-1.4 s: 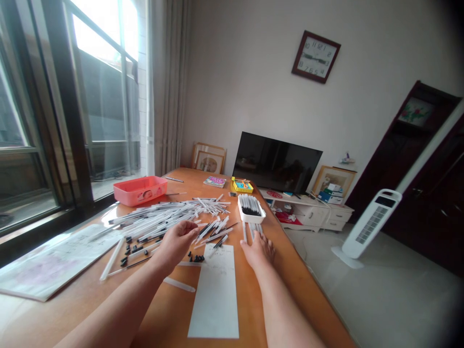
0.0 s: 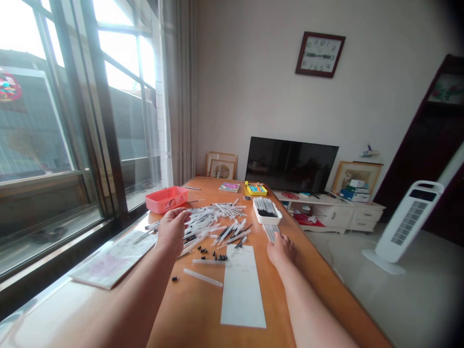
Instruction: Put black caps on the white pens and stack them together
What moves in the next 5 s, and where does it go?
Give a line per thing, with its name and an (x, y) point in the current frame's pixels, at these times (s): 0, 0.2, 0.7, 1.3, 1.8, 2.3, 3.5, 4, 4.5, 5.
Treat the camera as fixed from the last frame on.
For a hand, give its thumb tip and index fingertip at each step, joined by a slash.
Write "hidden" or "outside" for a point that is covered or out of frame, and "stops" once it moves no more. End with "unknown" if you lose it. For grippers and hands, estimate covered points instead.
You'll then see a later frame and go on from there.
white pen barrel: (209, 262) (209, 262) (209, 262) (209, 262) (208, 262) (224, 248) (229, 233) (216, 242) (218, 242) (224, 235)
thin ink refill: (184, 211) (184, 214) (174, 214) hidden hidden hidden (194, 228) (188, 214) (200, 220) (213, 208)
left hand: (190, 211)/(187, 211) (187, 216)/(185, 215) (182, 217)/(181, 216) (196, 226)/(195, 226) (195, 230)/(195, 228) (184, 253)/(188, 251) (202, 228)/(202, 226) (199, 221)/(203, 223) (206, 224)/(213, 228) (200, 217)/(204, 220)
right hand: (274, 243)/(275, 234) (272, 242)/(275, 234) (267, 238)/(270, 228) (234, 255)/(232, 257) (216, 263)/(215, 262) (227, 250)/(225, 250) (229, 236)/(228, 233) (218, 246)/(216, 248) (219, 245)/(217, 246) (224, 238)/(222, 238)

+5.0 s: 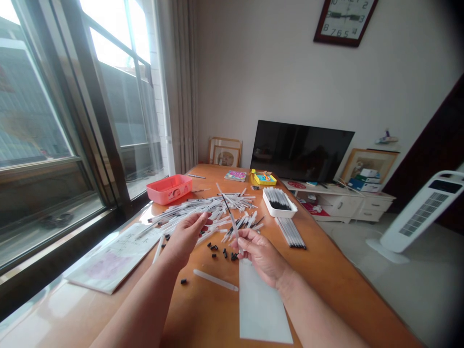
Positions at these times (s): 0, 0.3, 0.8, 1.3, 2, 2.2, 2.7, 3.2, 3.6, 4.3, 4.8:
small black cap: hidden (214, 256) (215, 255) (215, 245) (213, 227) (214, 228) (215, 229) (219, 229) stops
left hand: (210, 214)/(213, 216) (213, 221)/(214, 222) (208, 253)/(215, 250) (217, 242)/(217, 240) (215, 226)/(215, 224) (216, 227)/(216, 225) (218, 228)/(217, 226) (220, 229)/(219, 228) (217, 223)/(218, 221) (218, 222)/(216, 232) (219, 223)/(217, 232)
right hand: (240, 239)/(235, 238) (242, 237)/(238, 236) (242, 236)/(238, 235) (240, 239)/(236, 238) (236, 244)/(231, 242) (236, 244)/(231, 242) (236, 245)/(232, 243) (235, 245)/(236, 243) (237, 239)/(235, 249) (238, 239)/(236, 252) (238, 239)/(236, 253)

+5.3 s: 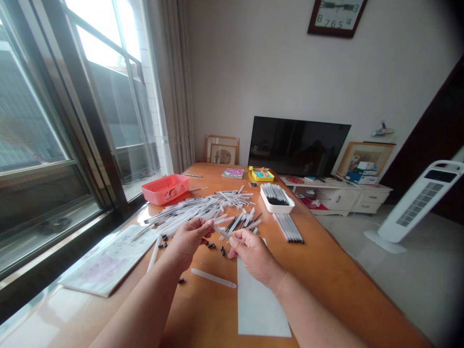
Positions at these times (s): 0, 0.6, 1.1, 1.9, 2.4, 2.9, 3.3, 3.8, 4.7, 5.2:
white pen barrel: (227, 235) (228, 237) (227, 235) (225, 235) (226, 236) (228, 250) (250, 227) (257, 225) stops
small black cap: (213, 226) (212, 222) (211, 222) (213, 223) (214, 224) (216, 225) hidden hidden hidden (276, 218)
left hand: (214, 221)/(212, 231) (211, 220)/(213, 220) (210, 220)/(213, 217) (211, 220)/(215, 220) (213, 221)/(215, 222) (216, 223)/(220, 222) (202, 214)/(202, 216) (225, 237)/(228, 223) (217, 225)/(221, 220) (222, 223)/(220, 225)
right hand: (231, 239)/(230, 244) (227, 242)/(231, 243) (228, 240)/(231, 244) (231, 239)/(231, 253) (230, 240)/(228, 250) (228, 246)/(224, 258) (250, 221)/(246, 228) (256, 218)/(253, 227) (254, 219)/(252, 228) (248, 221)/(248, 222)

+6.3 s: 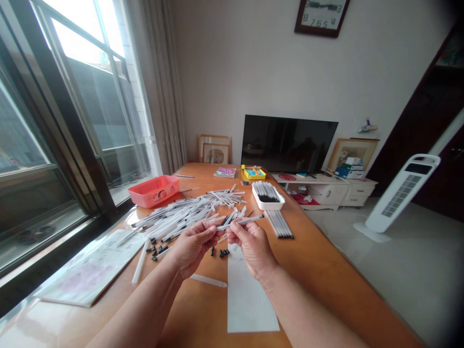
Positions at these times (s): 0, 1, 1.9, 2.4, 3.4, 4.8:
white pen barrel: (243, 221) (241, 223) (233, 220) (252, 220) (287, 219) hidden
left hand: (217, 228)/(218, 227) (219, 228)/(217, 228) (212, 226)/(210, 225) (210, 223)/(207, 220) (207, 223)/(207, 223) (178, 216)/(177, 214)
right hand: (235, 221)/(233, 224) (232, 223)/(231, 225) (247, 216)/(246, 215) unknown

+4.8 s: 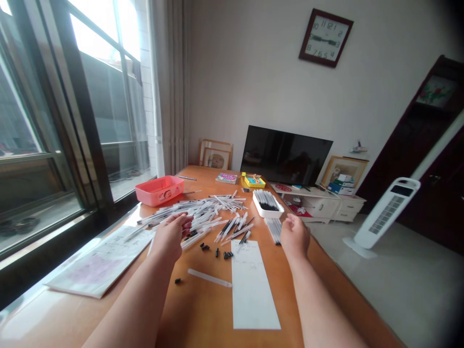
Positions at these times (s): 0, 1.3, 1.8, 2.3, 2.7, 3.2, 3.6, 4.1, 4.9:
white pen barrel: hidden hidden (259, 230) (271, 220) (263, 220) (265, 218) (258, 225) (257, 230) (254, 232)
left hand: (191, 215)/(188, 213) (183, 215)/(182, 215) (214, 236)/(217, 238) (212, 231)/(213, 233) (224, 238)/(225, 238) (225, 238)/(225, 242) (219, 229)/(219, 230) (219, 228)/(216, 228) (216, 229)/(215, 230)
right hand: (288, 224)/(287, 216) (217, 222)/(215, 221) (255, 225)/(258, 219) (270, 226)/(269, 225) (267, 229)/(265, 229) (269, 227)/(266, 228) (268, 233)/(265, 233) (266, 236)/(263, 236) (266, 237)/(261, 237)

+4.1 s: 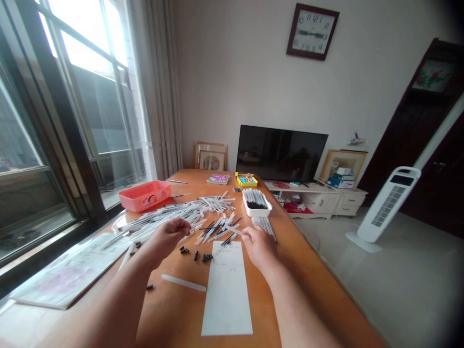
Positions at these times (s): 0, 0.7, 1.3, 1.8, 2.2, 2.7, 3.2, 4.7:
white pen barrel: (236, 231) (233, 233) (231, 236) (230, 239) (226, 245) (228, 241) (231, 227) (220, 243)
thin ink refill: (202, 229) (205, 231) (204, 234) (205, 236) (204, 238) (215, 233) hidden hidden
small black cap: hidden hidden hidden (196, 256) (196, 256) (196, 256) (196, 254) (203, 236)
left hand: (192, 231)/(191, 232) (189, 233)/(189, 234) (187, 234)/(186, 235) (187, 236)/(187, 237) (188, 234)/(188, 235) (198, 229)/(200, 226) (199, 258)/(192, 257) (205, 234)/(205, 237)
right hand: (246, 237)/(243, 237) (245, 238)/(241, 238) (242, 241)/(239, 242) (241, 243)/(238, 243) (236, 247)/(233, 246) (230, 245)/(228, 244) (231, 236)/(232, 237) (227, 250)/(222, 247)

